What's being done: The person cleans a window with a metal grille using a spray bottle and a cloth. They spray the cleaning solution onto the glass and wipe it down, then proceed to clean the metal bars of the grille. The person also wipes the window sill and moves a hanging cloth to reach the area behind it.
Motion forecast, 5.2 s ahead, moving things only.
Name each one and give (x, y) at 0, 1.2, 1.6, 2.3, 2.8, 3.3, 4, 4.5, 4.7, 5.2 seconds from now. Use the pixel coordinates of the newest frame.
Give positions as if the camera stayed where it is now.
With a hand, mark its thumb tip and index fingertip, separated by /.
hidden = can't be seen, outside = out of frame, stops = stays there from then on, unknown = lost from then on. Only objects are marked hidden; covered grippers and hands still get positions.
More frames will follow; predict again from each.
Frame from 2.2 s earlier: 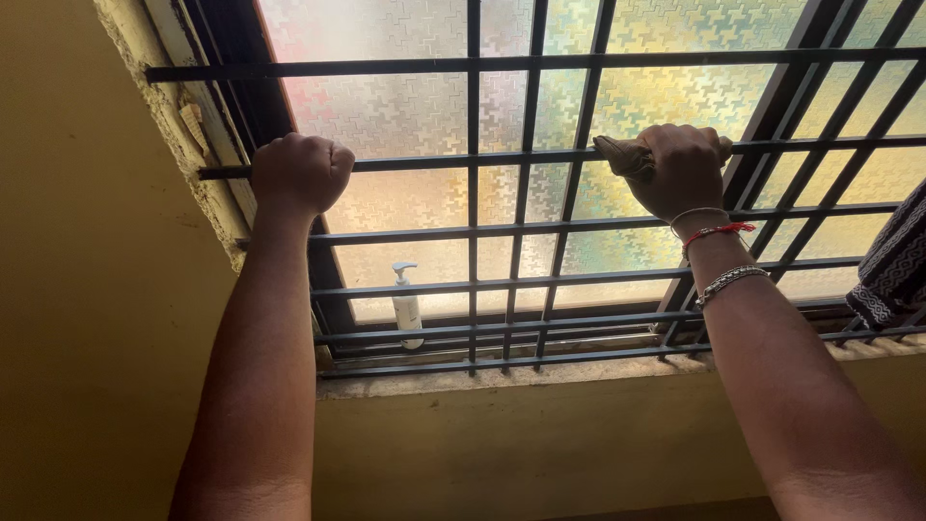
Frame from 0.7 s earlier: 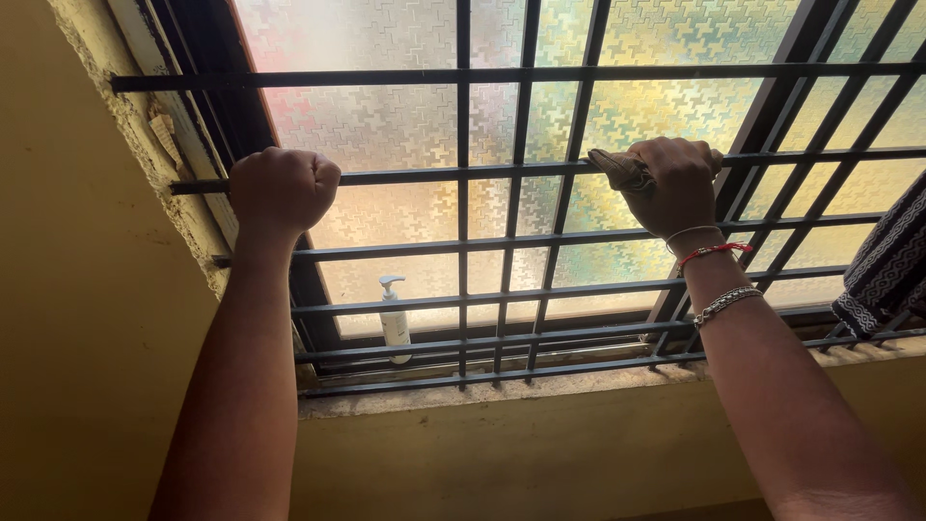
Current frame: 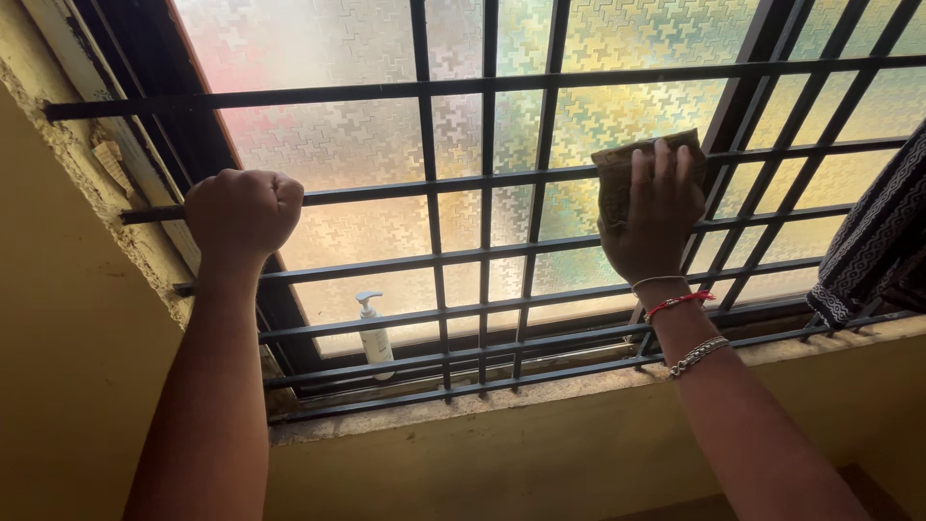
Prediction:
brown checked cleaning cloth: (647, 174) (660, 163) (609, 174) (589, 254) (606, 262) (610, 294) (469, 376) (487, 355) (454, 344) (492, 358)
left hand: (274, 179)/(273, 200) (267, 182)/(265, 211) (268, 180)/(263, 209) (378, 274)/(367, 261) (375, 277)/(367, 259) (375, 337)/(365, 318) (433, 362)/(435, 356) (432, 363)/(406, 351) (485, 383)/(463, 340) (512, 423)/(499, 351)
right hand: (604, 208)/(638, 153) (628, 161)/(666, 170) (579, 176)/(628, 179) (542, 259)/(543, 234) (580, 292)/(592, 251) (591, 315)/(599, 278) (521, 365)/(495, 350) (507, 357)/(493, 347) (465, 408)/(453, 373) (490, 400)/(501, 338)

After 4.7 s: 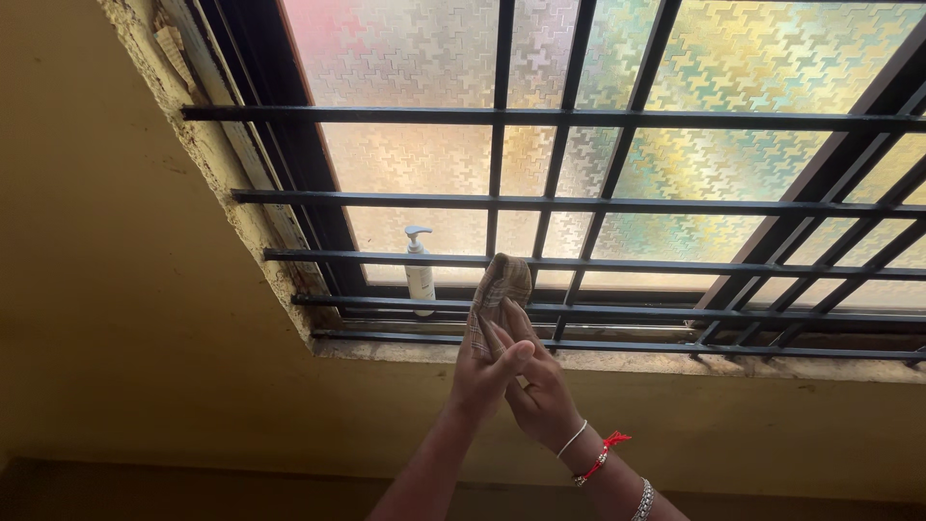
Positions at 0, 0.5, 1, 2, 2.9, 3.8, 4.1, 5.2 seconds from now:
brown checked cleaning cloth: (499, 297) (536, 320) (568, 303) (542, 327) (530, 333) (481, 351) (483, 360) hidden
white pump bottle: (420, 275) (420, 275) (420, 275) (424, 278) (400, 301) (475, 263) (478, 268) outside
left hand: (524, 344)/(509, 294) (546, 392)/(546, 314) (430, 282)/(391, 248) (435, 278)/(417, 257) (410, 310)/(417, 276) (458, 250)/(470, 191) (455, 257)/(481, 199) outside
right hand: (499, 364)/(493, 326) (527, 362)/(550, 301) (589, 315)/(587, 291) (569, 344)/(563, 314) (560, 350)/(553, 321) (530, 318)/(478, 313) (532, 327)/(481, 320) unknown

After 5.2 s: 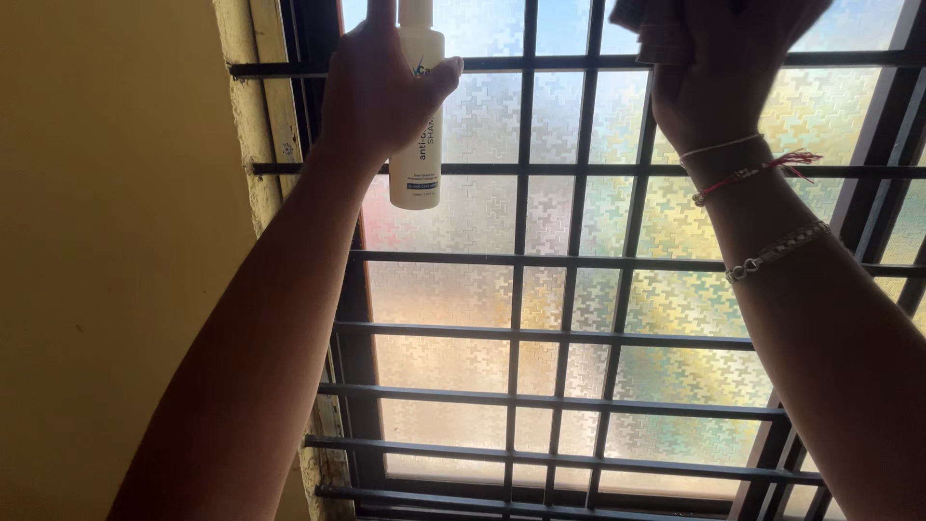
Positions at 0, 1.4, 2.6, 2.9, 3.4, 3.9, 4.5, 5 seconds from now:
brown checked cleaning cloth: hidden outside outside (574, 20) (571, 30) outside (582, 15) (579, 67)
white pump bottle: (417, 109) (467, 10) (471, 60) (470, 102) (472, 160) (460, 150) (457, 164) (468, 189)
left hand: (453, 72)/outside outside (507, 40)/outside (503, 70)/outside (504, 141)/(474, 5) (496, 132)/outside (492, 143)/(457, 10) (500, 168)/(443, 53)

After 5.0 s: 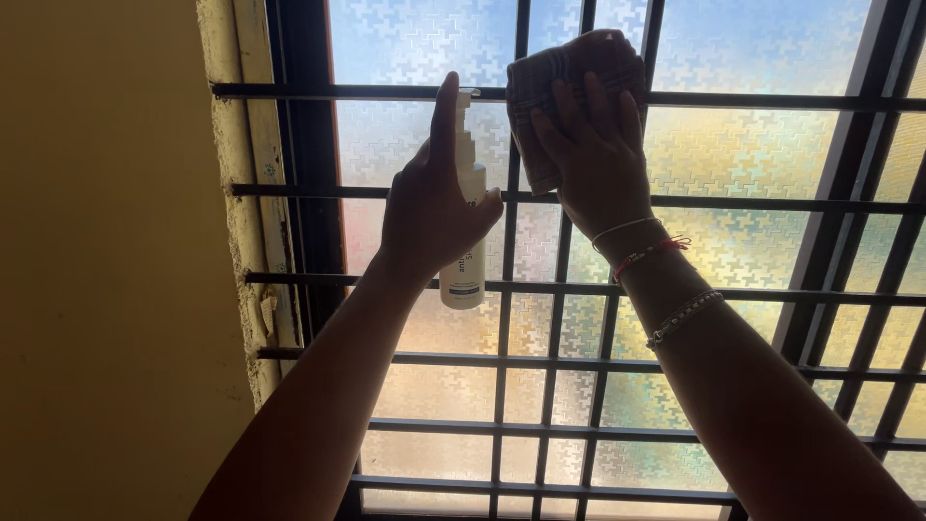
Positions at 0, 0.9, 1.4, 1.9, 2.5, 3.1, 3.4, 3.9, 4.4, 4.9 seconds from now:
brown checked cleaning cloth: (573, 98) (571, 321) (553, 341) (547, 466) (642, 42) outside outside outside (277, 66) (378, 79)
white pump bottle: (464, 214) (487, 390) (498, 440) outside (583, 189) (521, 119) (508, 128) (339, 129) (244, 194) (332, 215)
left hand: (496, 194)/(444, 80) (502, 375)/(479, 310) (517, 432)/(482, 372) outside/(481, 462) (608, 179)/(583, 54) (541, 82)/outside (525, 86)/(495, 3) (350, 97)/outside (257, 150)/(198, 28) (357, 177)/(289, 65)
right hand: (547, 152)/(533, 113) (540, 357)/(539, 328) (525, 383)/(523, 351) (526, 512)/(526, 471) (687, 30)/outside outside outside outside (244, 82)/(242, 55) (332, 122)/(328, 88)

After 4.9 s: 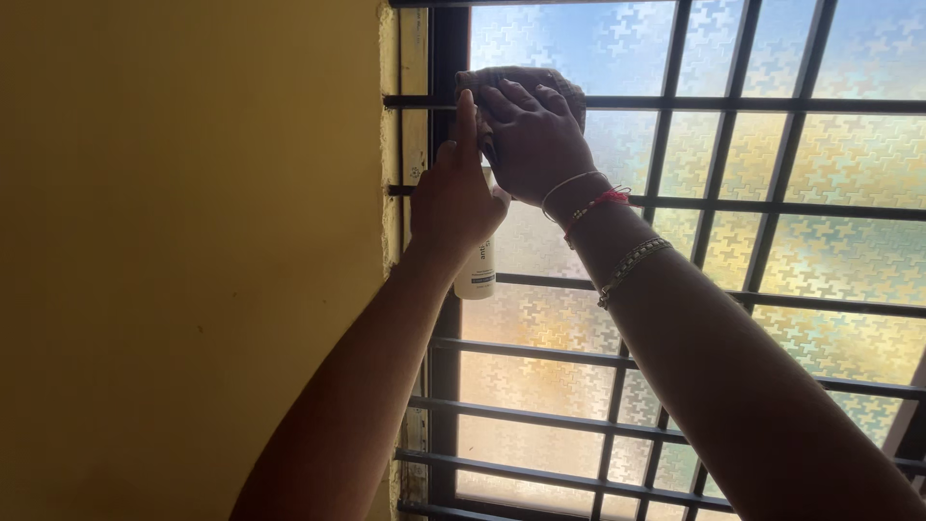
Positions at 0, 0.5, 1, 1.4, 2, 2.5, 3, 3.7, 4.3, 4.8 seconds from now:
brown checked cleaning cloth: (524, 98) (631, 96) (662, 148) (597, 168) (457, 212) (528, 285) (656, 337) (627, 408) (627, 437) (617, 487)
white pump bottle: (477, 220) (595, 229) (597, 245) (536, 257) (425, 328) (502, 393) (626, 435) (610, 509) outside outside
left hand: (498, 186)/(458, 89) (617, 197)/(580, 104) (629, 211)/(590, 125) (573, 217)/(528, 138) (453, 301)/(389, 227) (530, 367)/(479, 296) (644, 411)/(603, 341) (635, 507)/(572, 448) outside/(589, 483) outside
right hand: (480, 137)/(475, 106) (599, 137)/(593, 119) (613, 178)/(611, 152) (553, 182)/(549, 161) (425, 269)/(417, 242) (501, 332)/(498, 307) (628, 380)/(621, 351) (609, 449)/(604, 410) (599, 474)/(598, 438) outside/(592, 491)

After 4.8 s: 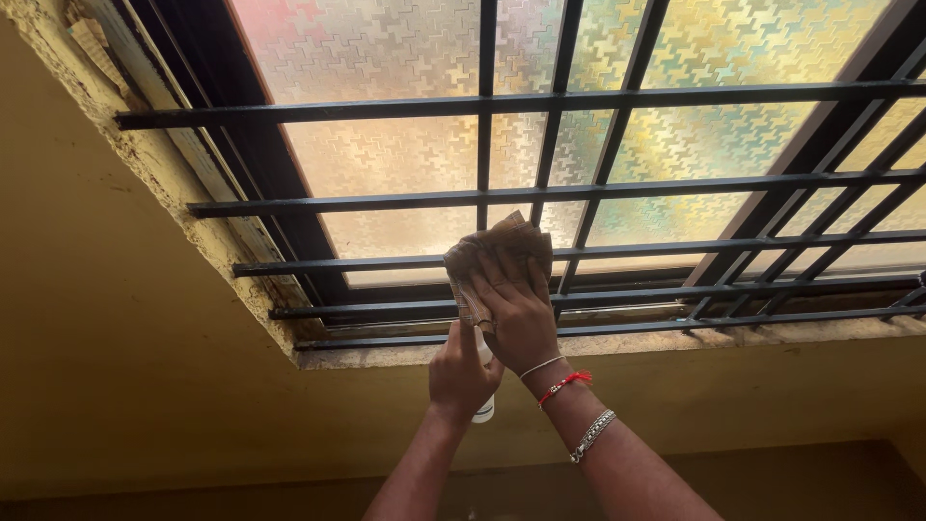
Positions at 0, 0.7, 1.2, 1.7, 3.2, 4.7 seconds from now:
brown checked cleaning cloth: (498, 260) (514, 310) (524, 329) (487, 362) hidden outside
white pump bottle: (482, 373) (499, 403) (503, 414) (482, 438) outside (495, 163)
left hand: (502, 347)/(473, 311) (516, 383)/(498, 349) (518, 400)/(500, 356) (500, 417)/(467, 361) unknown
right hand: (473, 301)/(471, 268) (505, 344)/(498, 317) (510, 363)/(509, 333) (484, 381)/(480, 351) unknown

